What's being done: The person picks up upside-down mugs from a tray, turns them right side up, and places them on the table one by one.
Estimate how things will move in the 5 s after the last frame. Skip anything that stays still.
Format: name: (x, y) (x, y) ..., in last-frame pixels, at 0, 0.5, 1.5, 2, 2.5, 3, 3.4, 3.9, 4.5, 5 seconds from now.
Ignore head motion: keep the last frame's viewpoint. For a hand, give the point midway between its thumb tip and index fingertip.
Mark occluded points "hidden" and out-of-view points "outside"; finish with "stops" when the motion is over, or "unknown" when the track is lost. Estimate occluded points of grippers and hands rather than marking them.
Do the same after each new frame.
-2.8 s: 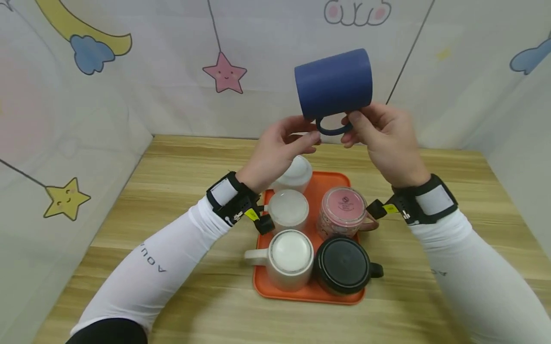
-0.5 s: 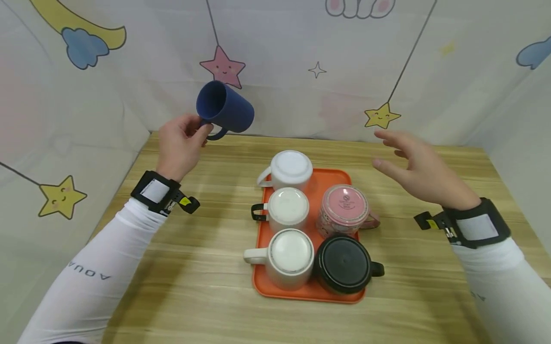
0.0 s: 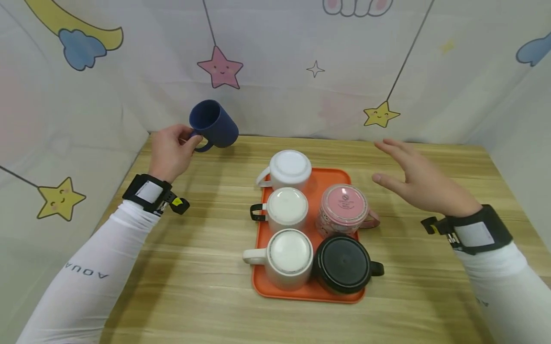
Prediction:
dark blue mug: (214, 124) (213, 133) (217, 140) stops
left hand: (197, 136) (196, 142) (200, 147) (199, 147) (197, 144) (198, 144) (208, 152) (217, 165) (225, 184) (227, 192)
right hand: (367, 161) (371, 165) (374, 172) unknown

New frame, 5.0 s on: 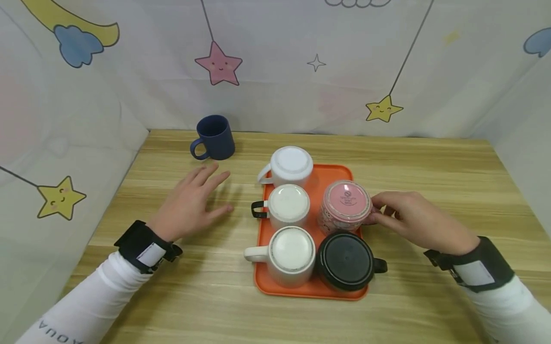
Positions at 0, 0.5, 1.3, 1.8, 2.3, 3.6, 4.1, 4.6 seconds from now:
pink mug with ghost pattern: (345, 206) (345, 206) (358, 167) (361, 120) (358, 83) (356, 80) (349, 88) (345, 101)
left hand: (227, 190) (227, 190) (229, 172) (252, 154) (295, 133) (311, 115) (304, 109) (306, 104)
right hand: (360, 216) (359, 211) (378, 178) (375, 144) (355, 119) (331, 122) (319, 137) (316, 149)

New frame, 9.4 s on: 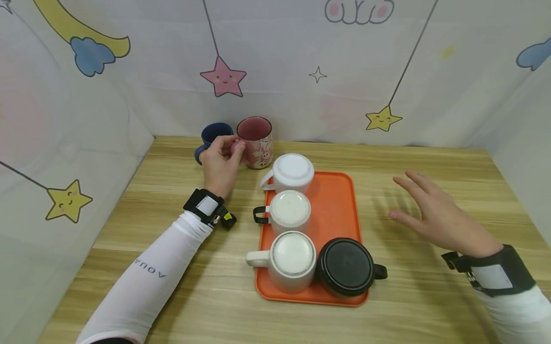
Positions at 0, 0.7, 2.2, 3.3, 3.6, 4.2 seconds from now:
black mug: (346, 268) (346, 268) (345, 266) (358, 210) (351, 183) (329, 130)
left hand: (238, 142) (233, 154) (228, 207) (243, 190) (254, 182) (291, 162)
right hand: (384, 197) (385, 204) (365, 270) (381, 218) (374, 196) (340, 156)

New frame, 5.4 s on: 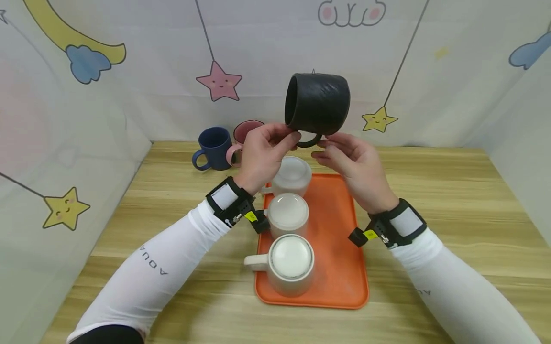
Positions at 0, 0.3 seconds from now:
right hand: (318, 142) (329, 148)

